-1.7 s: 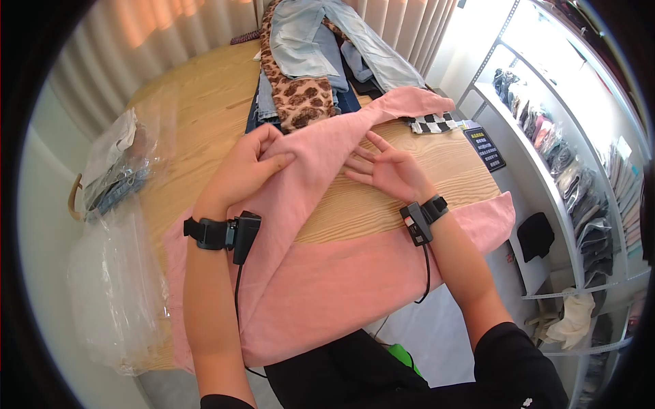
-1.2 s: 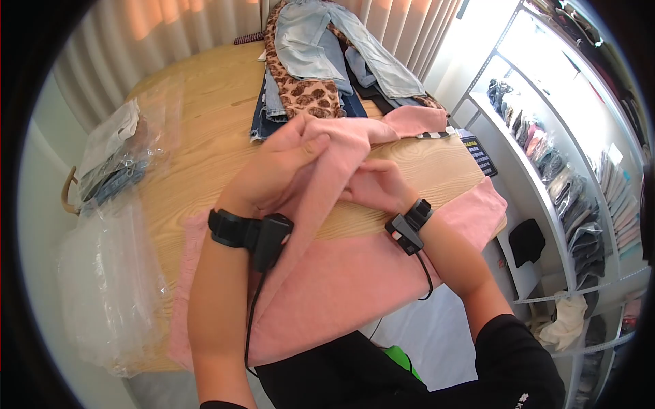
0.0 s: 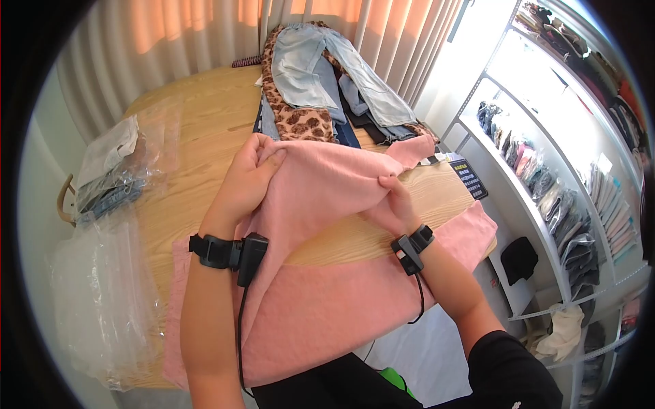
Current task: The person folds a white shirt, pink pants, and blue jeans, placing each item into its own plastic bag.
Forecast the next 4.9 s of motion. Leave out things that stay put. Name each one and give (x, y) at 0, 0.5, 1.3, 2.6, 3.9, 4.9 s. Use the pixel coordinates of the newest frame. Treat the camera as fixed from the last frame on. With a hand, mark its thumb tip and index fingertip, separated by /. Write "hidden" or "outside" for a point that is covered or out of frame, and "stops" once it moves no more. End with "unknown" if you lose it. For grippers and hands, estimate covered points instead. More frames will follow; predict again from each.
pink pants: (312, 286) (309, 285) (305, 285) (310, 278) (334, 278) (329, 279)
left hand: (283, 149)/(276, 155) (270, 143)/(265, 148) (236, 143)/(231, 148) (253, 186)/(248, 179) stops
right hand: (380, 178)/(355, 164) (383, 171)/(368, 162) (407, 162)/(394, 155) (444, 164)/(440, 157) (452, 174)/(462, 176) (455, 171)/(464, 166)

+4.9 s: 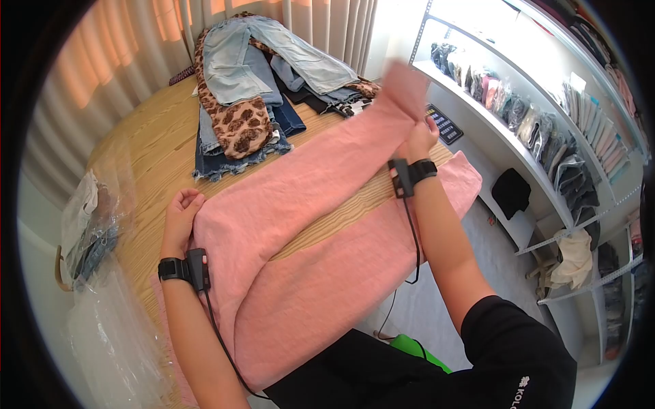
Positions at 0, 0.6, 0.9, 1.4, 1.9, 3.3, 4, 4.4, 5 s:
pink pants: (302, 266) (303, 266) (307, 264) (281, 281) (287, 295) (335, 363) (308, 281) (281, 309) (287, 303)
left hand: (201, 196)/(198, 192) (200, 196)/(197, 192) (200, 195)/(197, 192) (203, 270)/(191, 262) (187, 323)/(166, 298) outside (191, 388)/(173, 374) (199, 393)/(181, 381) (175, 370)/(162, 356)
right hand: (410, 119)/(418, 111) (419, 120)/(439, 120) (368, 123)/(363, 119) (366, 124)/(359, 121) (422, 141)/(415, 129) (511, 180)/(507, 185) (414, 134)/(423, 132) (425, 131)/(431, 130) (410, 139)/(404, 130)

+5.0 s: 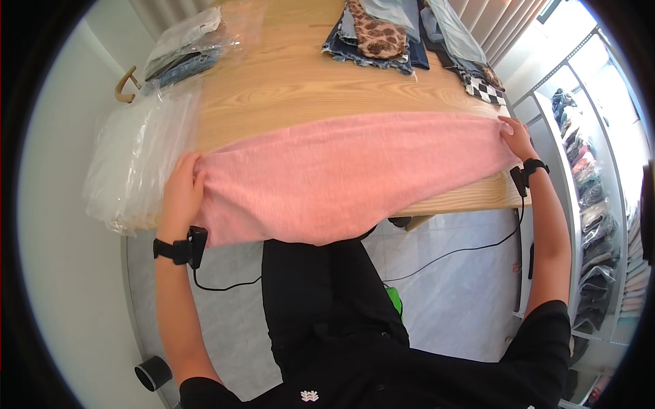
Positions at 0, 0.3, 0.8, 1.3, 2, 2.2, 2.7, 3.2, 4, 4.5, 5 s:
pink pants: (343, 174) (341, 177) (344, 162) (359, 157) (362, 143) (362, 144) (343, 158) (366, 153) (344, 150) (361, 158) (350, 151)
left hand: (202, 173)/(199, 156) (196, 163)/(196, 161) (202, 157)/(200, 149) (296, 138)/(295, 124) (300, 112)/(296, 107) (296, 120)/(294, 106) (242, 221)/(229, 200) (269, 186)/(263, 165) (267, 180)/(264, 163) (256, 183)/(254, 169) (255, 183)/(250, 170)
right hand: (503, 130)/(502, 121) (508, 125)/(508, 122) (504, 121)/(508, 117) (506, 126)/(512, 125) (517, 115)/(518, 120) (511, 121)/(517, 123) (518, 134)/(519, 140) (538, 92)/(543, 80) (442, 164)/(451, 141) (502, 149)/(498, 145) (394, 75)/(397, 44)

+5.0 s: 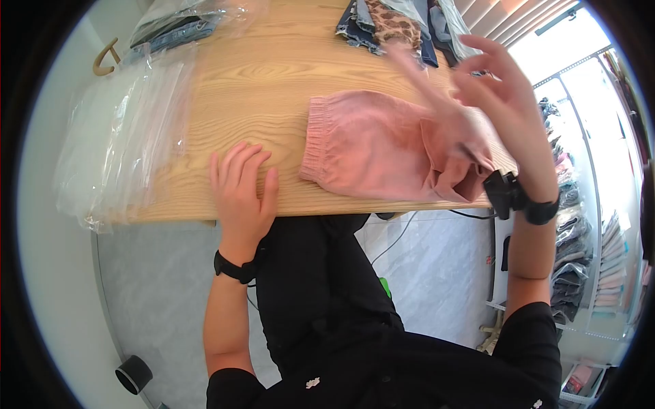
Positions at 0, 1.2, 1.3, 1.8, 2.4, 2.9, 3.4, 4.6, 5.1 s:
pink pants: (399, 145) (396, 146) (395, 146) (385, 146) (378, 142) (378, 144) (378, 144) (378, 144) (413, 158)
clear plastic bag: hidden hidden hidden hidden hidden hidden (109, 138) (286, 42) (299, 61)
left hand: (271, 170)/(265, 154) (381, 167)/(374, 129) (377, 148)/(357, 108) (333, 140)/(331, 118) (348, 164)/(329, 124) (246, 181)/(230, 165) (104, 193)/(96, 186) (255, 146)/(252, 123) (398, 243)/(398, 209)
right hand: (466, 82)/(465, 51) (458, 198)/(456, 175) (456, 198)/(454, 174) (457, 198)/(453, 178) (424, 189)/(440, 160) (409, 242)/(408, 231) (388, 226)/(347, 216) (440, 219)/(425, 204) (436, 226)/(404, 214)

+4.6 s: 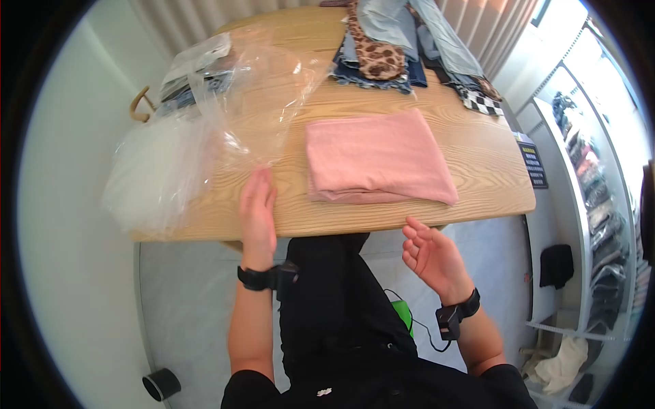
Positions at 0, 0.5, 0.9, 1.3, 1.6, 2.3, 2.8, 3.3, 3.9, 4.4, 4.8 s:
pink pants: (377, 158) (400, 178) (411, 201) (449, 232) (441, 224) (427, 270) (386, 252) (357, 207) (345, 187) (348, 165) (342, 164)
clear plastic bag: (261, 102) (274, 115) (277, 132) (278, 159) (263, 171) (282, 154) (318, 175) (330, 166) (347, 172) (351, 188) (346, 189)
left hand: (254, 182)/(253, 164) (373, 255)/(372, 224) (247, 165)/(236, 149) (265, 227)/(267, 212) (275, 253)/(278, 237) (283, 197)/(281, 192) (317, 243)/(317, 228) (361, 290)/(358, 255) (325, 252)/(337, 251) (325, 280)/(335, 284) (326, 287)/(336, 289)
right hand: (420, 231)/(408, 219) (412, 237)/(387, 230) (443, 235)/(420, 226) (478, 243)/(446, 218) (472, 243)/(439, 220) (468, 256)/(444, 232) (373, 240)/(383, 209) (353, 241)/(365, 210) (333, 229)/(339, 202) (354, 165)/(355, 149) (384, 155)/(378, 139)

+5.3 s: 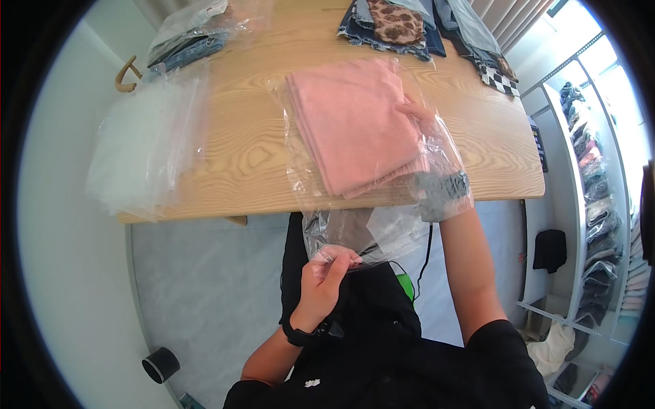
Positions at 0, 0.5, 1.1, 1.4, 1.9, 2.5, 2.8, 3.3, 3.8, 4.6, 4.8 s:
pink pants: (353, 125) (354, 131) (360, 123) (360, 128) (344, 144) (371, 180) (353, 106) outside (197, 10) (192, 3) (192, 3)
clear plastic bag: (363, 158) (365, 163) (367, 159) (364, 157) (348, 174) (380, 208) (360, 123) outside (218, 7) outside outside
left hand: (348, 261)/(353, 263) (353, 266)/(355, 264) (296, 238)/(296, 198) (319, 240)/(329, 227) (261, 203)/(284, 198) (299, 163)/(326, 163) (315, 88)/(323, 85) outside (192, 18)/(196, 17) (258, 39)/(265, 42) (255, 41)/(258, 48)
right hand: (397, 146)/(400, 110) (387, 197)/(382, 155) (453, 186)/(473, 153) (430, 198)/(445, 164) (391, 198)/(380, 173) (443, 190)/(429, 177) (453, 146)/(427, 135) (423, 138)/(415, 126) (416, 136)/(411, 123) (397, 98)/(394, 89) (397, 16)/(392, 16)

